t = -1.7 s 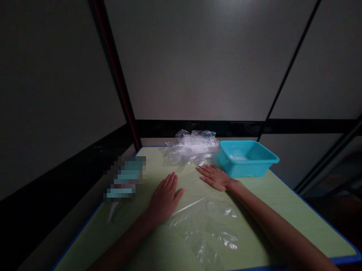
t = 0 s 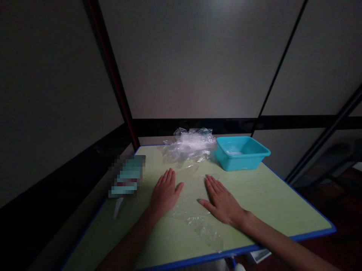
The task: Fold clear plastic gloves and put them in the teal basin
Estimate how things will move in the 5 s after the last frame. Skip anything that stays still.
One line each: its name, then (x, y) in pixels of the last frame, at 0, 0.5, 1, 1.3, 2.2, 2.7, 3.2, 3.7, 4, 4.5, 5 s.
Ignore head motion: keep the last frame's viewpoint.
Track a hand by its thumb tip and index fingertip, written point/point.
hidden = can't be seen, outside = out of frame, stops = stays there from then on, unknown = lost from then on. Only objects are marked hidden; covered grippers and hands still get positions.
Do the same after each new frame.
left hand: (181, 184)/(174, 172) (182, 185)/(174, 173) (182, 185)/(174, 173) (178, 180)/(172, 169) (204, 185)/(196, 175) (181, 186)/(178, 175) (184, 188)/(176, 176) (187, 190)/(177, 176) (187, 190)/(177, 176) (186, 190)/(177, 176) (178, 189)/(171, 176)

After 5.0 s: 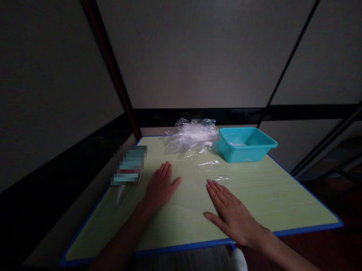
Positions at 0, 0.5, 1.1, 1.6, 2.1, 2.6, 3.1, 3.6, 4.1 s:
clear plastic glove: (196, 187) (198, 188) (197, 187) (196, 188) (197, 187) (198, 188) (200, 193) (200, 187) (214, 182)
left hand: (179, 179)/(172, 166) (208, 185)/(200, 168) (188, 188)/(184, 174) (175, 188)/(171, 175) (174, 188)/(173, 171) (179, 203)/(186, 185) (175, 222)/(184, 198) (161, 206)/(168, 199) (161, 181)/(166, 182)

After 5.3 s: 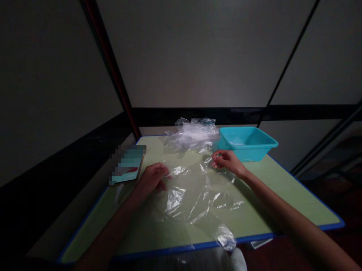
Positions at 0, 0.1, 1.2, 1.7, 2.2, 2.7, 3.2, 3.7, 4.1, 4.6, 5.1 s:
clear plastic glove: (197, 197) (195, 199) (198, 193) (199, 194) (198, 189) (195, 187) stops
left hand: (170, 169)/(167, 174) (169, 169)/(166, 173) (194, 175)/(191, 165) (208, 172)/(202, 161) (184, 172)/(183, 162) (180, 172)/(177, 162) (181, 171)/(178, 161) (179, 172)/(176, 161) (197, 170)/(195, 159) (197, 174)/(194, 163) (177, 175)/(176, 164)
right hand: (211, 157)/(213, 159) (208, 157)/(209, 160) (204, 169)/(202, 157) (208, 168)/(204, 157) (205, 167)/(202, 156) (204, 162)/(202, 154) (197, 179)/(197, 164) unknown

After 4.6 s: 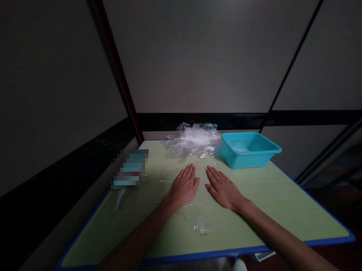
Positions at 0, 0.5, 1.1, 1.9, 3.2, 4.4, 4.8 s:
left hand: (198, 178)/(196, 168) (179, 180)/(178, 169) (195, 183)/(200, 173) (183, 188)/(182, 173) (176, 186)/(173, 171) (177, 187)/(174, 174) (178, 187)/(175, 174)

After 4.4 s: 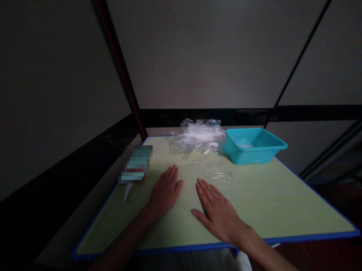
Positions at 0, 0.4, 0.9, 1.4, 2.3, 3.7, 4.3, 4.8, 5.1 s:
left hand: (181, 182)/(178, 170) (182, 182)/(179, 170) (182, 183)/(178, 169) (183, 183)/(179, 170) (182, 183)/(178, 169) (189, 174)/(186, 162) (176, 174)/(171, 162) (175, 170)/(171, 160) (171, 160)/(173, 160)

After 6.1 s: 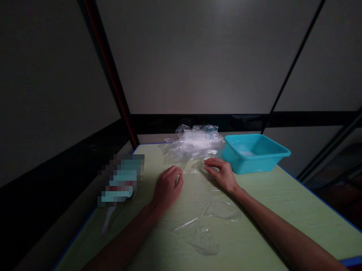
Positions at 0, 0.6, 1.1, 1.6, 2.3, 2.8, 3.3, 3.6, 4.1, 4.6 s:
left hand: (180, 177)/(184, 178) (179, 181)/(187, 170) (182, 183)/(188, 171) (181, 183)/(188, 171) (202, 196)/(207, 180) (200, 195)/(201, 179) (187, 188)/(189, 175) (187, 187)/(190, 172) (193, 194)/(198, 178) (194, 194)/(198, 179)
right hand: (206, 167)/(203, 166) (208, 188)/(198, 176) (201, 194)/(193, 174) (208, 174)/(203, 174) (206, 179)/(209, 180) (208, 181)/(210, 178) (209, 182)/(211, 180) (208, 178)/(209, 176) (209, 181)/(210, 182) (222, 182)/(230, 188)

